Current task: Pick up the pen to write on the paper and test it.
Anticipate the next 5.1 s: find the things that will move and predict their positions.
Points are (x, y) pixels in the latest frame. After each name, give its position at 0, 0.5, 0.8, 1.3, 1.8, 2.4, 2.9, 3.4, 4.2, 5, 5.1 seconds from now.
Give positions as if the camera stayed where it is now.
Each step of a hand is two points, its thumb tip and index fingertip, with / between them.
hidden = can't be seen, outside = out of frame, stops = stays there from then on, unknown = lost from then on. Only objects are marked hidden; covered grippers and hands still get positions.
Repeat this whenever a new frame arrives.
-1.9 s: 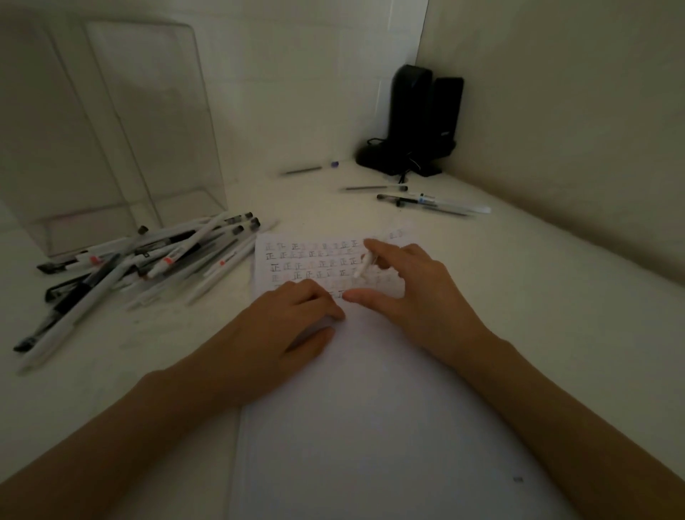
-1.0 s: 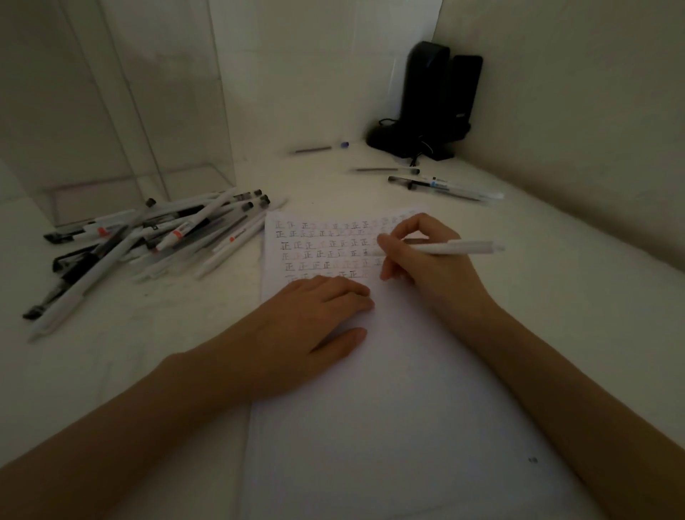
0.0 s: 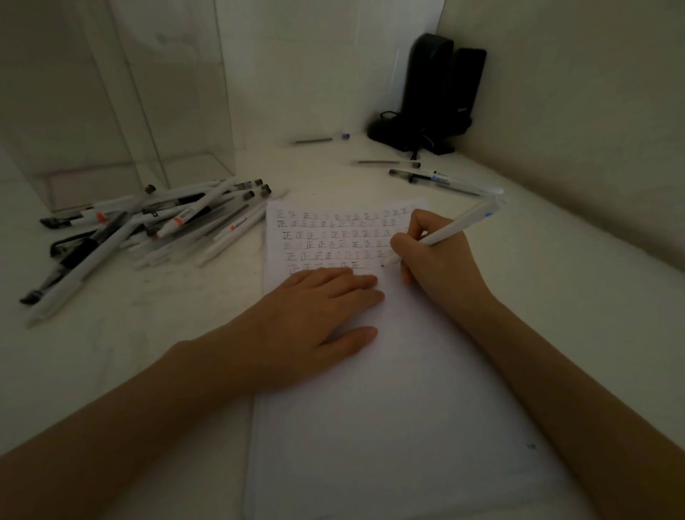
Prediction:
white click pen with blue label: (446, 231) (444, 232) (456, 236) (445, 235) (445, 218) (446, 224) (452, 218) (449, 219) (385, 234) (270, 226) (257, 225)
left hand: (378, 328)/(393, 286) (377, 329)/(392, 286) (379, 329)/(395, 282) (379, 329)/(394, 287) (380, 330)/(395, 286) (384, 307)/(393, 297) (386, 308)/(396, 294) (388, 310)/(398, 295) (387, 270)/(383, 241) (214, 194)/(211, 204) (223, 211)/(219, 208)
right hand: (395, 240)/(406, 249) (391, 242)/(403, 249) (391, 214)/(407, 229) (384, 242)/(402, 255) (384, 228)/(406, 234) (396, 238)/(413, 245) (400, 236)/(420, 241) (398, 240)/(419, 243) (396, 214)/(394, 191) (391, 216)/(381, 191) (395, 217)/(385, 194)

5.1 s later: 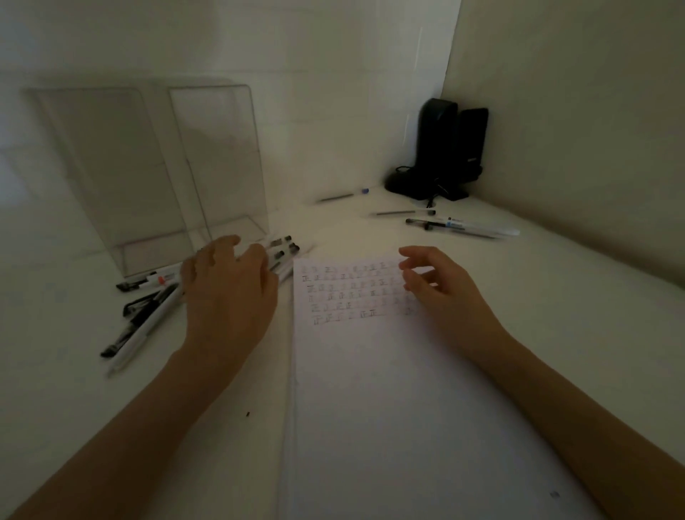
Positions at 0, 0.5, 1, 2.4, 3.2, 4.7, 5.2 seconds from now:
white click pen with blue label: (284, 283) (232, 281) stops
clear pen with black end: (463, 232) (465, 230) (466, 229) (425, 303) (498, 272) (468, 275) (480, 266)
left hand: (256, 272)/(253, 269) (377, 338)/(376, 325) (377, 338)/(376, 327) (382, 318)/(375, 318) (432, 370)/(429, 308) (435, 352)/(427, 302) (418, 339)/(424, 300)
right hand: (407, 269)/(396, 249) (463, 226)/(456, 215) (465, 227)/(469, 227) (387, 300)/(392, 306) (435, 276)/(453, 283) (419, 289)/(441, 295) (421, 263)/(441, 285)

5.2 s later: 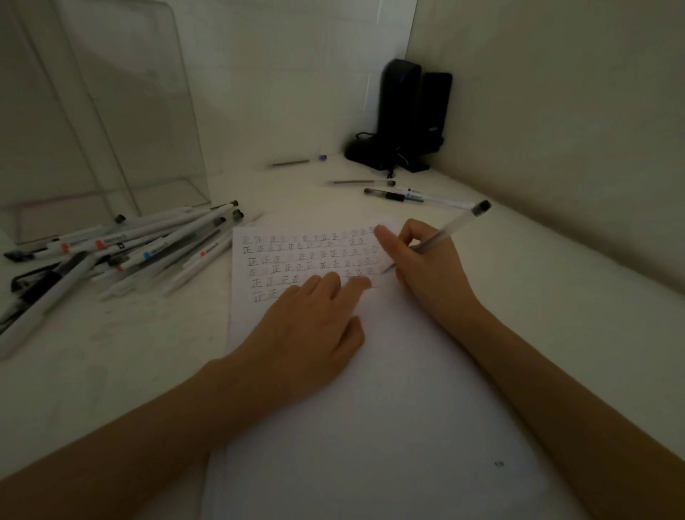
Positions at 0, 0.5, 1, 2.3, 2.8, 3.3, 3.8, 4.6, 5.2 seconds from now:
clear pen with black end: (439, 236) (404, 237) (389, 238) hidden (150, 219) stops
clear pen with black grip: (406, 197) (406, 197) (406, 197) (406, 197) (405, 198) (398, 203) (337, 260) (447, 247) (436, 242)
left hand: (370, 312)/(380, 271) (346, 275)/(335, 276) (348, 274)/(334, 275) (308, 250)/(305, 229) (369, 362)/(389, 310) (365, 322)/(365, 293) (320, 270)/(314, 274) (374, 323)/(371, 267) (382, 339)/(383, 303)
right hand: (379, 232)/(398, 255) (392, 243)/(397, 192) (380, 228)/(377, 240) (398, 226)/(390, 230) (426, 201)/(415, 194) (407, 204)/(399, 203) (376, 255)/(373, 244) (397, 251)/(412, 258) (398, 251)/(418, 258)

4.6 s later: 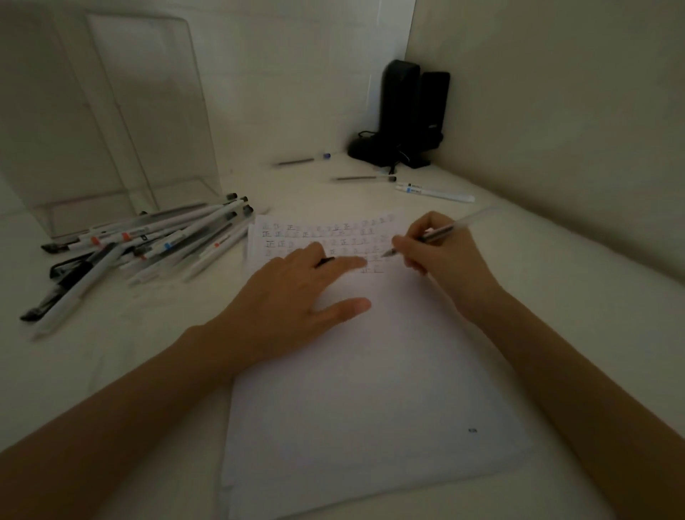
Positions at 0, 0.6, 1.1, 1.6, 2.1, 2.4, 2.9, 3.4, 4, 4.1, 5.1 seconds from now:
clear pen with black grip: (439, 232) (429, 228) (431, 227) (430, 229) (425, 223) (415, 236) (383, 248) (282, 234) (171, 218) stops
white click pen with blue label: (435, 194) (435, 194) (435, 194) (435, 194) (435, 194) (435, 194) (435, 194) (435, 194) (426, 192) (428, 197) (454, 241)
left hand: (370, 298)/(370, 252) (379, 315)/(382, 286) (378, 318)/(382, 284) (378, 319)/(384, 284) (335, 268)/(331, 251) (345, 267)/(334, 260) (333, 263)/(327, 257) (158, 212)/(149, 194) (372, 332)/(384, 299) (374, 335)/(386, 301) (375, 339)/(389, 303)
right hand: (394, 238)/(407, 244) (396, 239)/(414, 244) (397, 239)/(416, 244) (393, 242)/(409, 248) (402, 207)/(386, 222) (393, 217)/(394, 241) (354, 242)/(355, 251) (370, 231)/(366, 226) (437, 197)/(436, 188) (434, 192)/(436, 187) (392, 235)/(424, 255)

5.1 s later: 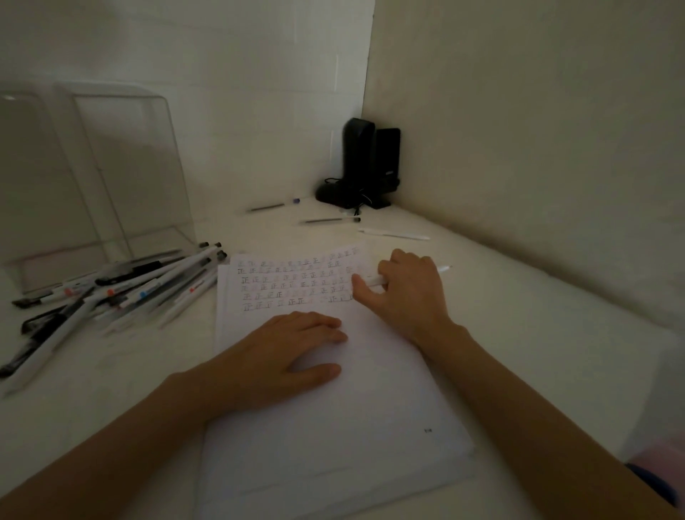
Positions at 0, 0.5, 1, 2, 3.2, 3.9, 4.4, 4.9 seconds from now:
white click pen with blue label: (407, 276) (432, 253) (409, 258) (401, 260) (411, 258) (410, 254) (408, 252) (386, 265)
left hand: (341, 369)/(355, 334) (360, 344)/(365, 313) (371, 341)/(372, 316) (368, 340)/(372, 316) (367, 338)/(385, 311) (367, 338)/(383, 312) (367, 339)/(384, 313) (348, 297)/(351, 276)
right hand: (354, 272)/(385, 289) (420, 220)/(395, 246) (369, 272)/(383, 276) (362, 278)/(374, 281) (371, 275)/(384, 278) (374, 275)/(386, 275) (371, 277)/(387, 278) (390, 259)/(381, 236)

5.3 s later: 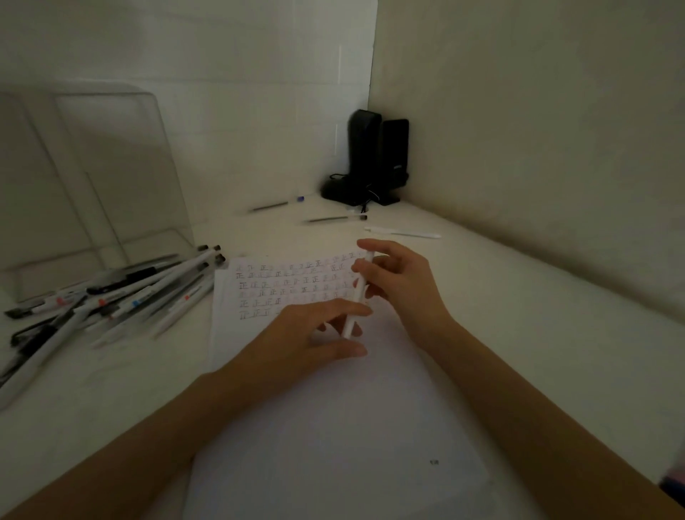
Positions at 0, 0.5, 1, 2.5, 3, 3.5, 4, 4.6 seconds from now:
white click pen with blue label: (359, 293) (233, 241) (164, 283) stops
white click pen: (404, 233) (404, 233) (404, 233) (263, 251) (301, 282) (291, 276) (293, 270) (290, 276)
white paper sheets with handwriting: (311, 365) (311, 365) (311, 365) (307, 378) stops
left hand: (370, 348)/(380, 309) (212, 268)/(229, 261) (332, 332)/(342, 317) (212, 371)/(224, 310) (207, 370)/(250, 326) (210, 370)/(253, 329) stops
right hand: (358, 262)/(357, 243) (364, 248)/(359, 224) (400, 247)/(384, 235) (249, 218)/(233, 267) (248, 291)/(267, 300) (254, 299)/(266, 303) (257, 300)/(269, 301) (252, 303)/(263, 306)

